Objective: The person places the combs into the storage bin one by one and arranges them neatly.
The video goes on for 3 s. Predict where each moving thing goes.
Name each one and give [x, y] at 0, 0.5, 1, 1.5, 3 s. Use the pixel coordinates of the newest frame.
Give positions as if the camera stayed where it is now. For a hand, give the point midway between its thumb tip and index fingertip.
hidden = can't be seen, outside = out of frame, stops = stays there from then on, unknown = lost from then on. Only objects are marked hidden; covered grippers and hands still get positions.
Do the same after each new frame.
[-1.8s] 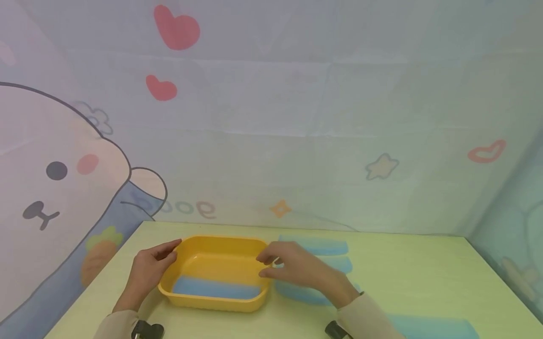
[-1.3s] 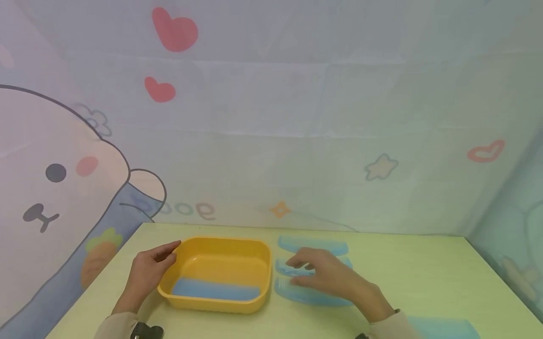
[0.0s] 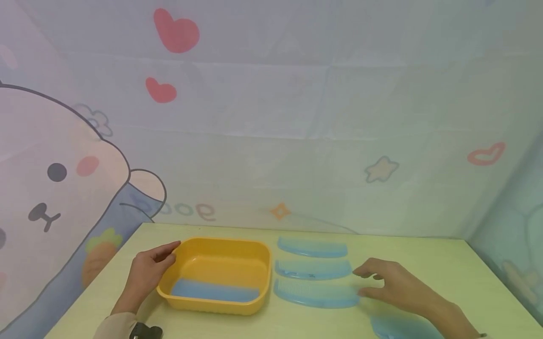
right hand: [348, 276] [379, 291] [402, 309] [420, 323] [427, 325]

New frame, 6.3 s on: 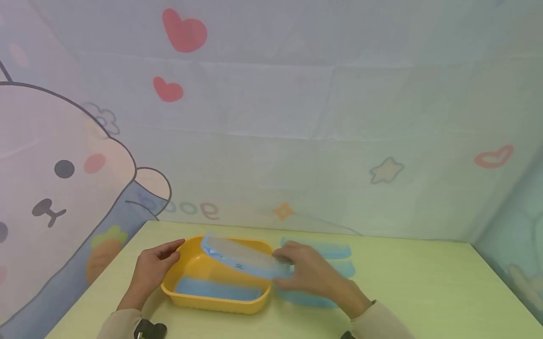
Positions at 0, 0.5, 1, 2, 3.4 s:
translucent blue comb: [247, 258] [232, 263] [222, 273] [218, 284] [217, 289]
right hand: [271, 264] [260, 266] [251, 270] [246, 277] [245, 286]

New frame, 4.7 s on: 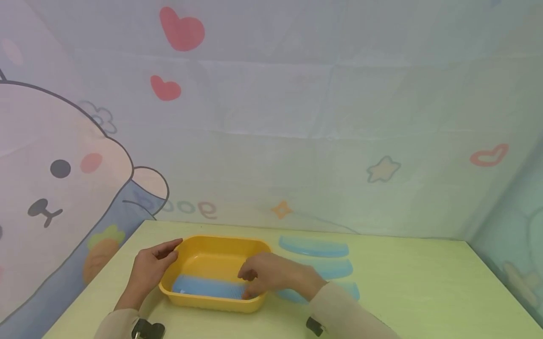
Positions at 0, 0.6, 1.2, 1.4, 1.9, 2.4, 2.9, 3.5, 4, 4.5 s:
translucent blue comb: [344, 292] [344, 292] [344, 292] [344, 292] [344, 292] [344, 292] [344, 292] [316, 295] stops
right hand: [240, 281] [262, 268] [296, 273] [307, 272] [325, 275] [334, 282] [334, 287] [338, 289] stops

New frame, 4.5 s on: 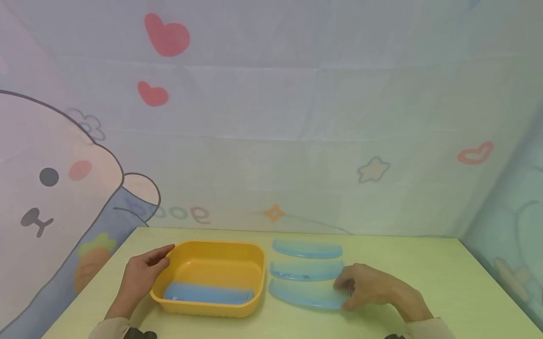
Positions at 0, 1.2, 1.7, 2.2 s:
translucent blue comb: [311, 296] [308, 264] [272, 253] [239, 248]
right hand: [334, 291] [324, 268] [293, 257] [263, 251]

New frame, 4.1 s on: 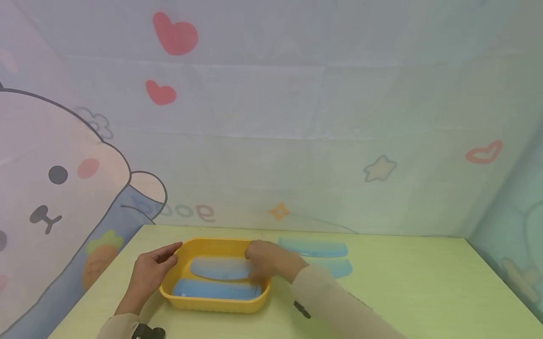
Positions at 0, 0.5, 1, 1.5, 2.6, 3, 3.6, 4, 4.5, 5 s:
translucent blue comb: [330, 267] [330, 267] [330, 267] [330, 267] [330, 267] [330, 267] [330, 267] [330, 267] [314, 274] [312, 274]
right hand: [254, 265] [255, 266] [254, 265] [251, 249] [300, 245] [311, 246] [328, 256] [330, 262] [330, 271] [329, 271]

